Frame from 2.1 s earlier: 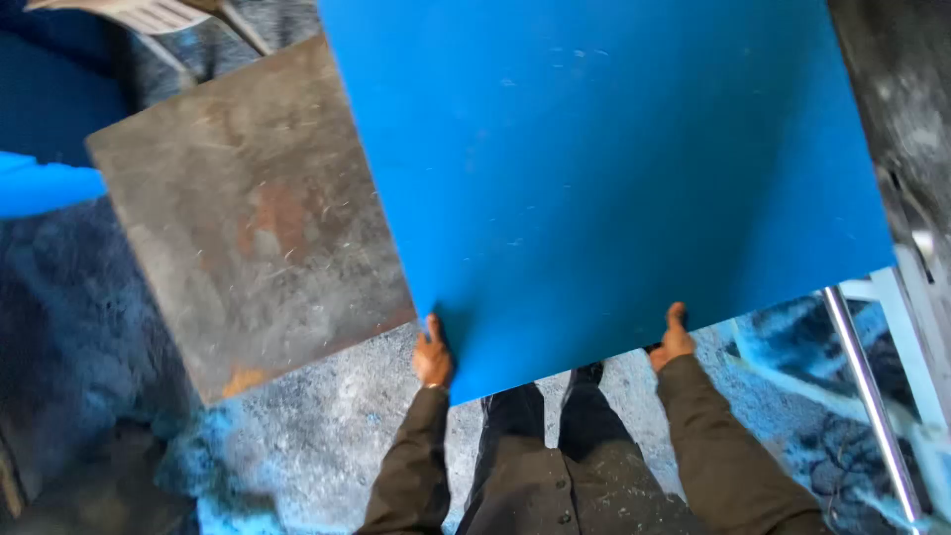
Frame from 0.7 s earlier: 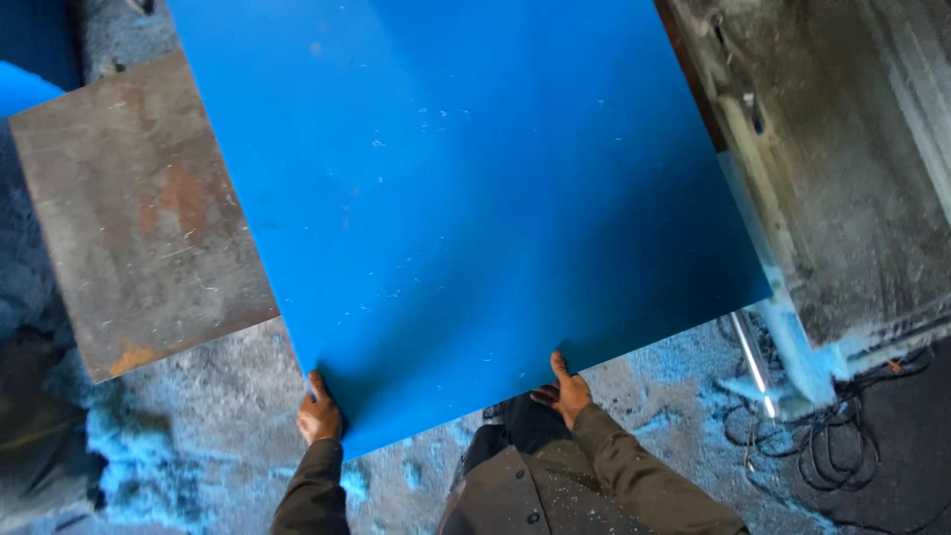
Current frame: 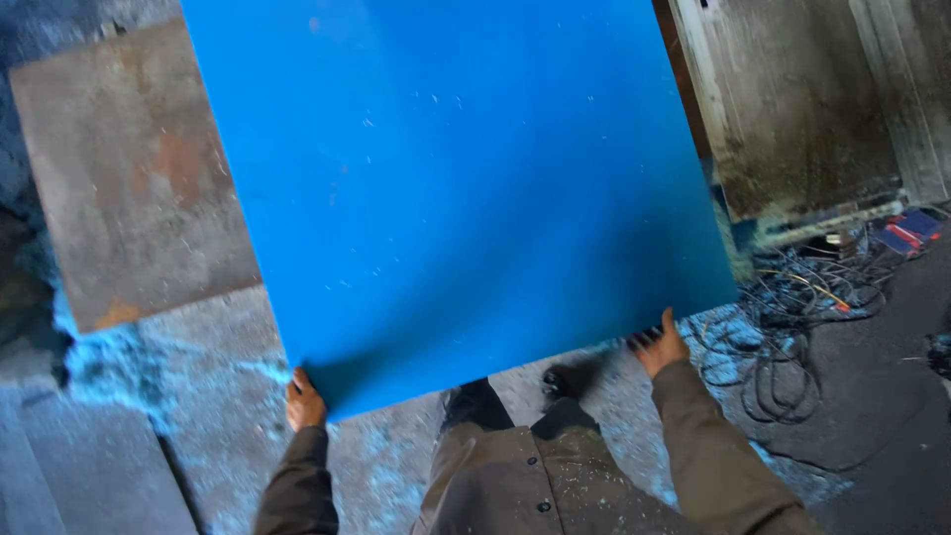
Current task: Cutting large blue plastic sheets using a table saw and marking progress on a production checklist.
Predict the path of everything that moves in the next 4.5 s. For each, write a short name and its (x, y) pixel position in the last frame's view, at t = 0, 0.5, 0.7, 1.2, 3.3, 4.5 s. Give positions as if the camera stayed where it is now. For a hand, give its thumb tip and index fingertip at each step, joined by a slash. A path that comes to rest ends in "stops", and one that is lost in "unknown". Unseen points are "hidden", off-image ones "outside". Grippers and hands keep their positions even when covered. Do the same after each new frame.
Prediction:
large blue plastic sheet: (453, 156) (519, 170) (527, 174) (534, 179) (428, 179) (428, 179)
left hand: (295, 367)/(297, 376) (397, 322)/(405, 316) (407, 324)/(412, 318) (415, 322)/(424, 315) (946, 54)/(934, 39) (828, 55)/(813, 50)
right hand: (665, 309)/(646, 317) (697, 302)/(680, 303) (706, 298)/(689, 301) (717, 304)/(700, 303) outside outside

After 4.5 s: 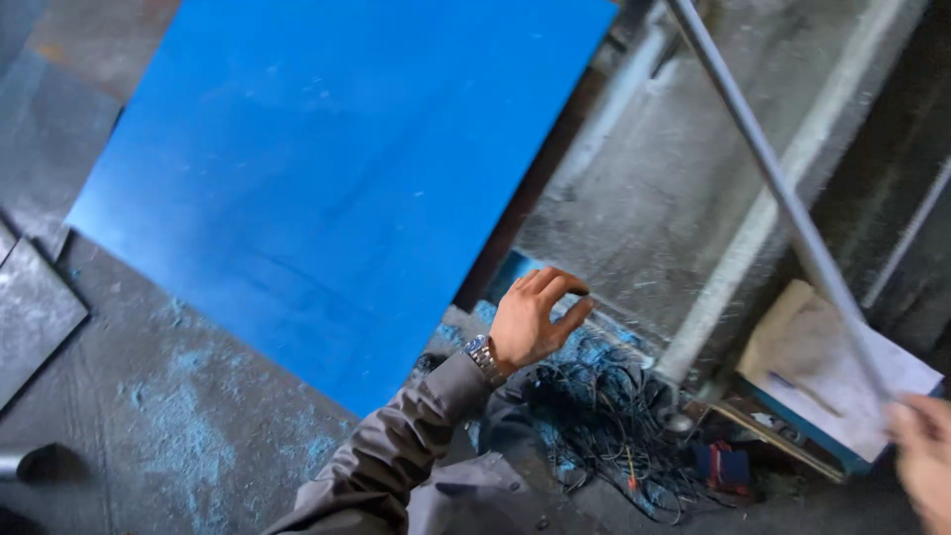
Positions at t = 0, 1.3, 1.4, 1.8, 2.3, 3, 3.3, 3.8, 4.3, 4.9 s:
large blue plastic sheet: (342, 149) (342, 149) (342, 149) (342, 149) (342, 149) (342, 149) (342, 149) (342, 149) (342, 120) (351, 114)
long metal ruler: (773, 178) (315, 219) (322, 220) (327, 262) (336, 268) (898, 288) (934, 209) (705, 134) stops
left hand: (589, 310)/(583, 294) (358, 306)/(357, 312) (368, 300)/(369, 304) (385, 323)/(385, 318) (386, 325)/(384, 322) (548, 456)/(539, 444) (524, 422)/(515, 418) (294, 329)/(298, 323) (164, 282)/(189, 285) (171, 280)/(194, 279)
right hand: (896, 407)/(902, 406) (404, 348)/(414, 340) (417, 374)/(428, 365) (446, 370)/(456, 365) (442, 363)/(450, 357) (745, 382)/(729, 375) (822, 357)/(811, 357) (604, 339)/(600, 340) (508, 312)/(491, 320) (513, 285)/(505, 310)

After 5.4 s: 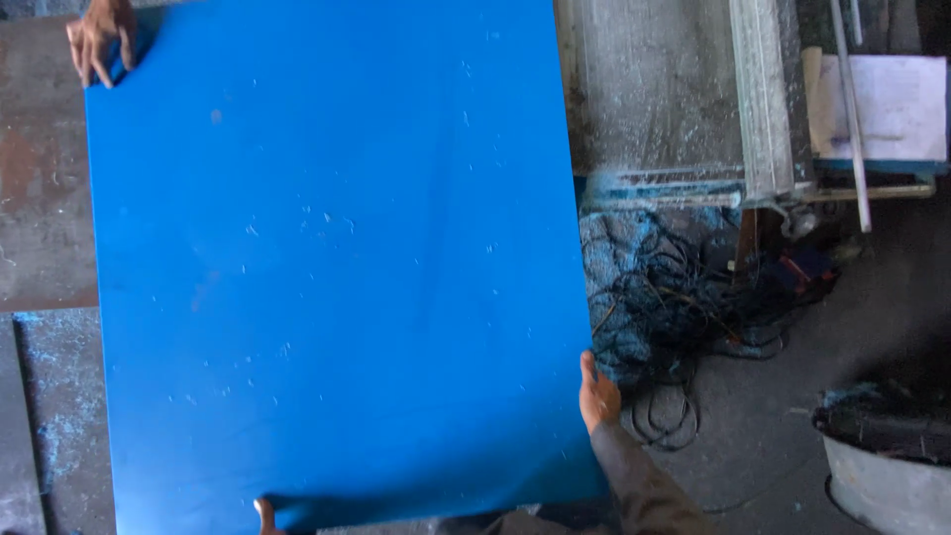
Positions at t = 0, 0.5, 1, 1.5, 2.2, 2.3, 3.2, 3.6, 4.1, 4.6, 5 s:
large blue plastic sheet: (342, 238) (391, 240) (441, 228) (431, 222) (434, 224) (430, 221) (425, 217) (414, 205) (473, 197) (450, 183) (456, 174)
left hand: (252, 508)/(270, 491) (323, 529)/(344, 511) (358, 478)/(375, 465) (355, 473)/(374, 462) (347, 466)/(365, 451) (346, 464)/(367, 452) (338, 448)/(357, 439) (366, 447)/(378, 448) (379, 453)/(359, 386) (367, 437)/(372, 356) (376, 427)/(378, 346)
right hand: (586, 356)/(580, 368) (658, 376)/(659, 403) (697, 351)/(697, 393) (690, 343)/(693, 386) (686, 343)/(682, 384) (682, 341)/(679, 378) (670, 337)/(665, 349) (665, 352)/(708, 343) (616, 438)/(626, 386) (625, 414)/(632, 348) (632, 401)/(641, 336)

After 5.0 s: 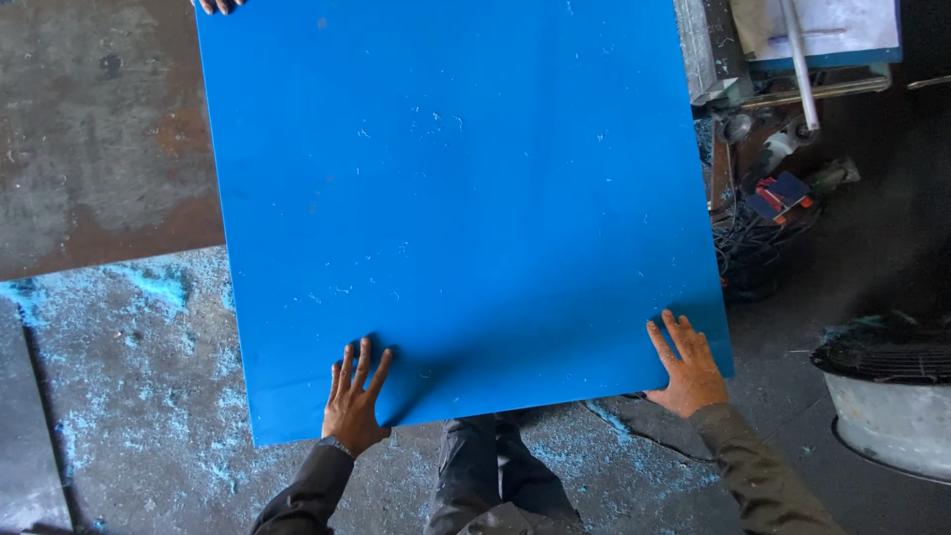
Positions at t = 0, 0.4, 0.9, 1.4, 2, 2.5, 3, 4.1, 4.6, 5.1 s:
large blue plastic sheet: (461, 171) (456, 159) (454, 155) (459, 148) (479, 152) (476, 148) (484, 139) (499, 107) (523, 90) (522, 72)
left hand: (391, 432)/(390, 350) (390, 414)/(393, 336) (397, 401)/(397, 320) (392, 399)/(394, 316) (395, 387)/(400, 302) (405, 379)/(405, 293) (406, 367)/(407, 282) (438, 311)/(435, 229) (453, 280)/(442, 201) (467, 260)/(467, 182)
right hand: (643, 390)/(648, 323) (671, 368)/(676, 301) (680, 350)/(686, 285) (685, 352)/(687, 284) (690, 347)/(692, 280) (688, 331)/(693, 268) (691, 323)/(693, 259) (717, 255)/(715, 192) (721, 237)/(721, 173) (717, 213)/(718, 148)

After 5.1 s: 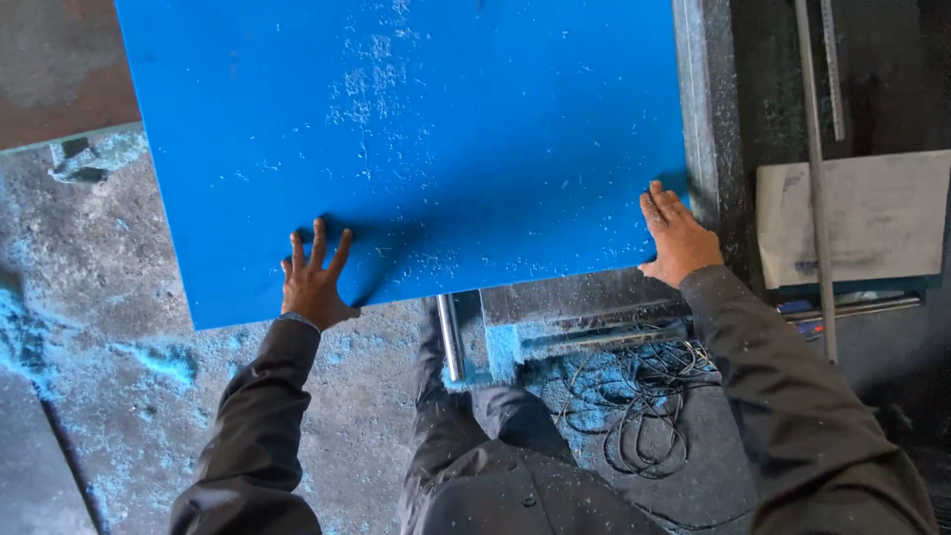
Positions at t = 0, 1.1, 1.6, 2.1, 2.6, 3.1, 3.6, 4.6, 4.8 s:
large blue plastic sheet: (409, 104) (411, 81) (423, 75) (431, 81) (443, 84) (447, 75) (446, 70) (367, 67) (355, 53)
narrow blue plastic strip: hidden hidden hidden hidden hidden hidden hidden (635, 64) (624, 46)
left hand: (359, 317)/(351, 232) (367, 276)/(354, 189) (369, 250)/(359, 159) (367, 236)/(360, 144) (369, 228)/(369, 133) (372, 224)/(373, 127) (371, 215)/(373, 119) (363, 197)/(370, 101) (363, 191)/(363, 92)
right hand: (644, 266)/(645, 194) (649, 206)/(644, 130) (655, 180)/(652, 103) (654, 176)/(651, 99) (660, 177)/(664, 99) (665, 170)/(669, 91) (665, 166)/(666, 88) (703, 101)/(703, 31) (689, 81)/(698, 28)

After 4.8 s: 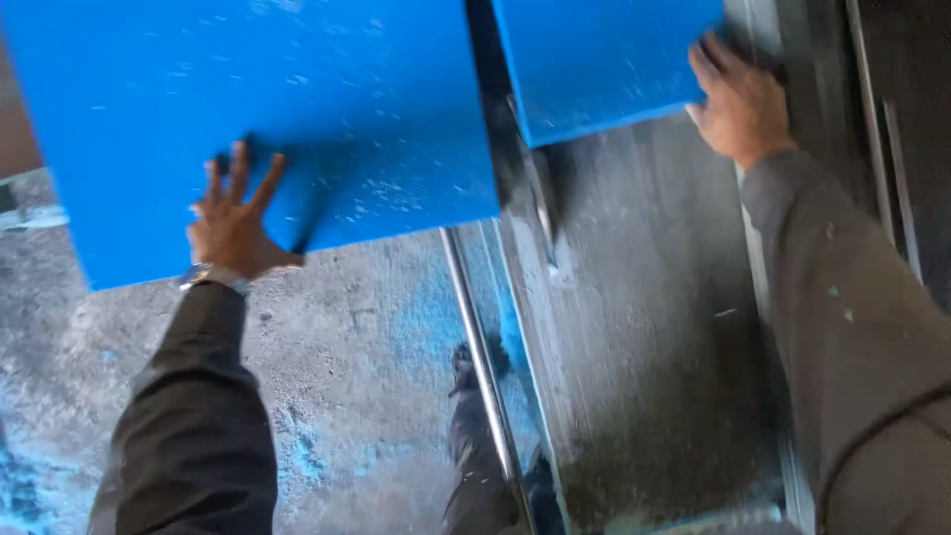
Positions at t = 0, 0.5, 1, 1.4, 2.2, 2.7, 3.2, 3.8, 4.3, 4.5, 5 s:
large blue plastic sheet: (260, 104) (195, 94) (261, 67) (321, 88) (271, 147) (180, 144) (223, 176) (221, 158) (271, 161) (299, 178) (314, 222)
left hand: (297, 268)/(277, 153) (281, 283)/(246, 169) (239, 259)/(218, 243) (198, 286)/(187, 289) (154, 420)/(156, 397) (102, 418)/(133, 410) (102, 410)/(130, 402) (101, 416)/(130, 406) (155, 452)/(179, 439) (164, 452)/(184, 444) (184, 492)/(201, 488)
right hand: (689, 101)/(699, 38) (690, 155)/(700, 137) (492, 427)/(495, 414) (419, 393)/(418, 386) (327, 418)/(348, 402) (306, 385)/(327, 376) (304, 406)/(322, 393) (313, 408)/(326, 397) (372, 445)/(385, 437) (379, 463)/(379, 453) (542, 421)/(570, 404)

